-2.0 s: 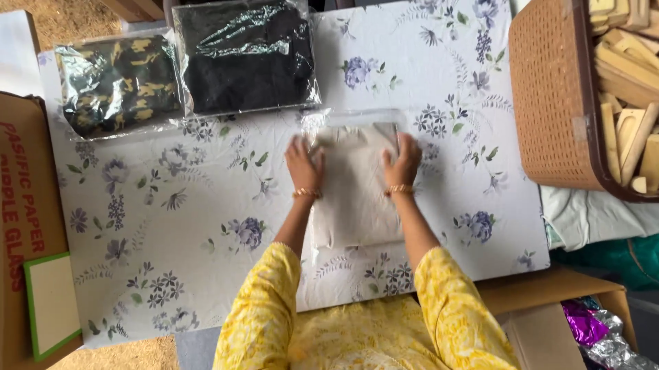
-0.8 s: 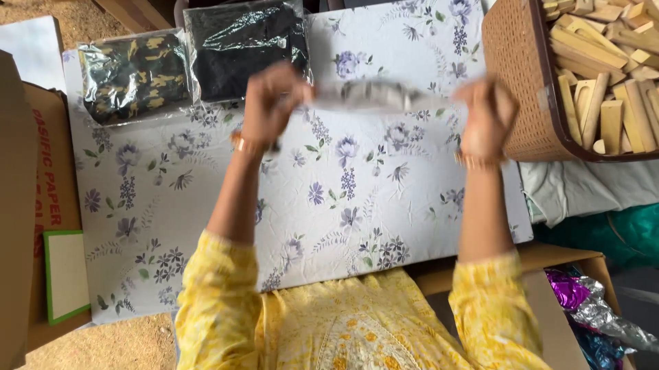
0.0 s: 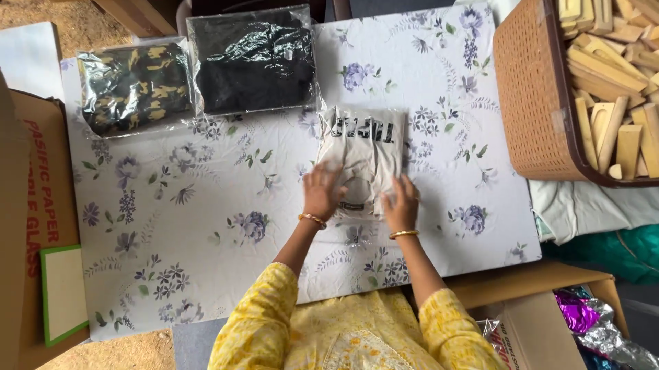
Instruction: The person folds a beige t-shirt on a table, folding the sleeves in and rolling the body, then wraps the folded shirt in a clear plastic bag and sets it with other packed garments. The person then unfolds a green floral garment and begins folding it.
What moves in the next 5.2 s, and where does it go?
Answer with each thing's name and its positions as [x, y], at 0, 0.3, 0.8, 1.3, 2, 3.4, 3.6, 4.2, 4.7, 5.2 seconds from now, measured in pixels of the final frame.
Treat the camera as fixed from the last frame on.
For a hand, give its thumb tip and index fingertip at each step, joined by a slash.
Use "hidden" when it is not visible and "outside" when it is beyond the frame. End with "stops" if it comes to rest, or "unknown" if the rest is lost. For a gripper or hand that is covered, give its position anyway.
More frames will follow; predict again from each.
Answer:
left hand: [345, 191]/[339, 165] [344, 216]/[335, 189] [342, 231]/[350, 216] [342, 227]/[343, 224] [368, 241]/[366, 239] [347, 226]/[330, 203] [344, 223]/[328, 201] [347, 226]/[332, 201] stops
right hand: [377, 197]/[385, 178] [413, 198]/[422, 178] [386, 234]/[383, 229] [376, 249]/[371, 242] [331, 171]/[323, 157] [354, 144]/[354, 125] [334, 149]/[335, 131] [328, 145]/[319, 117] [329, 143]/[318, 122] [328, 144]/[325, 131]

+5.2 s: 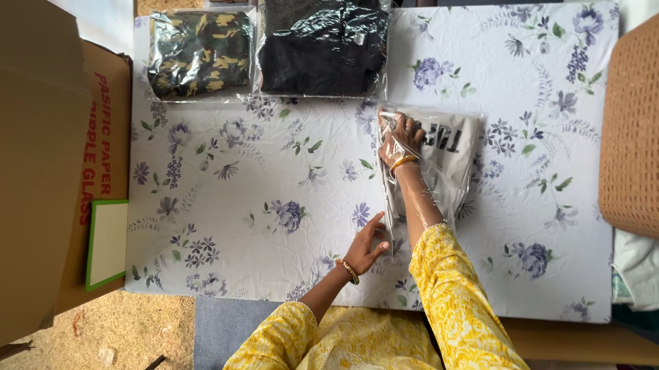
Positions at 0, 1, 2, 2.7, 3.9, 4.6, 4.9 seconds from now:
beige printed t-shirt in clear plastic bag: [429, 169] [424, 181] [427, 182] [432, 182] [429, 194] stops
left hand: [391, 244]/[382, 212] [365, 232]/[362, 218] [427, 208]/[423, 184] [419, 221]/[415, 194] [361, 244]/[364, 240] [366, 228]/[358, 222] [387, 265]/[402, 254]
right hand: [388, 145]/[389, 130] [374, 198]/[375, 174] [433, 192]/[441, 177] [421, 226]/[439, 207] [457, 270]/[461, 272] [452, 252]/[467, 262] [455, 256]/[460, 257]

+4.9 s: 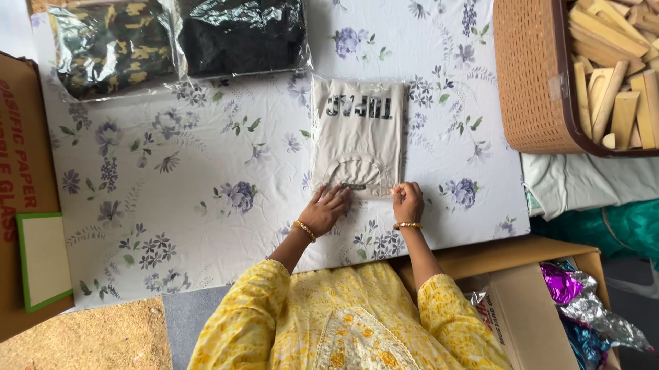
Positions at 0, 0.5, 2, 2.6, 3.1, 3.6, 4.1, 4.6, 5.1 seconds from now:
beige printed t-shirt in clear plastic bag: [358, 139] [356, 134] [362, 136] [366, 131] [366, 131] [367, 166] [378, 177] [369, 181] [267, 68]
left hand: [338, 215]/[349, 201] [332, 200]/[347, 182] [315, 193]/[314, 193] [327, 185]/[327, 183] [334, 187]/[327, 190] [345, 224]/[326, 207] [324, 166]/[314, 142] [321, 185]/[317, 177] [215, 98]/[212, 84]
right hand: [394, 190]/[398, 190] [361, 201]/[364, 188] [403, 191]/[403, 195] [409, 180]/[419, 178] [386, 190]/[387, 189] [386, 209]/[394, 208] [410, 207]/[434, 206] [409, 200]/[415, 195] [334, 77]/[338, 66]

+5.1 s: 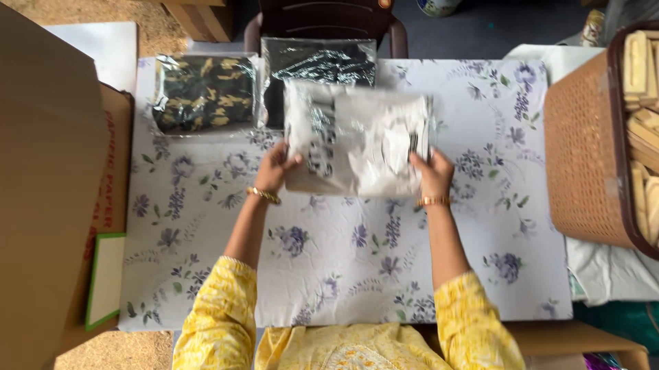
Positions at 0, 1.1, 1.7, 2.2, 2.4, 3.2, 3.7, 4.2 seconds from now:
beige printed t-shirt in clear plastic bag: [357, 141] [313, 78] stops
green floral garment: hidden hidden outside outside outside outside outside [432, 295]
left hand: [300, 157]/[299, 143] [269, 151]/[241, 127] [226, 292]/[217, 258] outside outside outside [102, 274]/[125, 254] [367, 303]/[371, 295]
right hand: [413, 156]/[418, 147] [368, 124]/[397, 107] [347, 243]/[347, 216] [355, 236]/[351, 209] [355, 238]/[355, 217] [362, 270]/[366, 257] [330, 240]/[334, 220] [393, 249]/[401, 219]

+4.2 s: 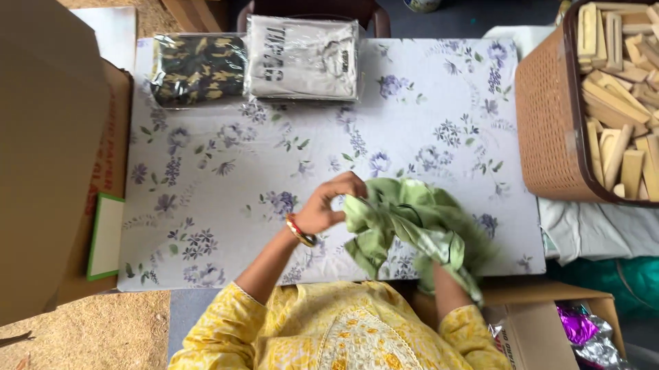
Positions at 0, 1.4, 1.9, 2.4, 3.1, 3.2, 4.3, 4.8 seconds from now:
green floral garment: [414, 221] [374, 205] [487, 152] [347, 153] [351, 159] [352, 161] [354, 155] [364, 150]
left hand: [354, 214]/[357, 206] [368, 219]/[361, 204] [408, 219]/[410, 196] [269, 251]/[252, 238] [257, 223]/[252, 201] [254, 231]/[251, 207] [272, 203]/[260, 194] [237, 168]/[237, 171]
right hand: [382, 201]/[388, 175] [447, 167]/[448, 161] [549, 73]/[560, 65] [280, 189]/[265, 156] [429, 218]/[428, 215] [437, 220]/[436, 216] [439, 210]/[444, 205] [478, 183]/[478, 184]

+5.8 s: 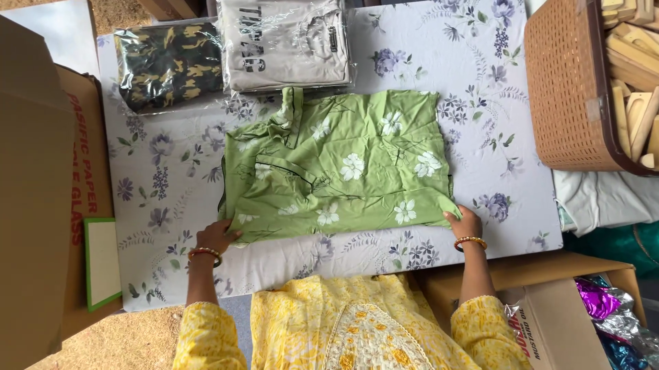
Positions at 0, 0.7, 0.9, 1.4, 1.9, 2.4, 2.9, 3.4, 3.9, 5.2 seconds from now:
green floral garment: [338, 164] [335, 165] [336, 164] [343, 137] [337, 166] [332, 164] [332, 164] [333, 164] [324, 169] [330, 164]
left hand: [241, 233]/[232, 229] [255, 237]/[238, 215] [253, 250]/[246, 226] [208, 163]/[224, 157] [227, 239]/[246, 229] [270, 211]/[268, 184] [274, 211]/[265, 186] [272, 211]/[259, 189] [261, 198]/[248, 179] [235, 232]/[240, 226]
right hand: [445, 213]/[452, 210] [440, 207]/[443, 183] [441, 234]/[442, 213] [508, 143]/[503, 144] [462, 210]/[456, 211] [442, 187]/[435, 183] [449, 180]/[448, 177] [460, 174]/[456, 171] [383, 193]/[381, 180] [324, 215]/[327, 208]

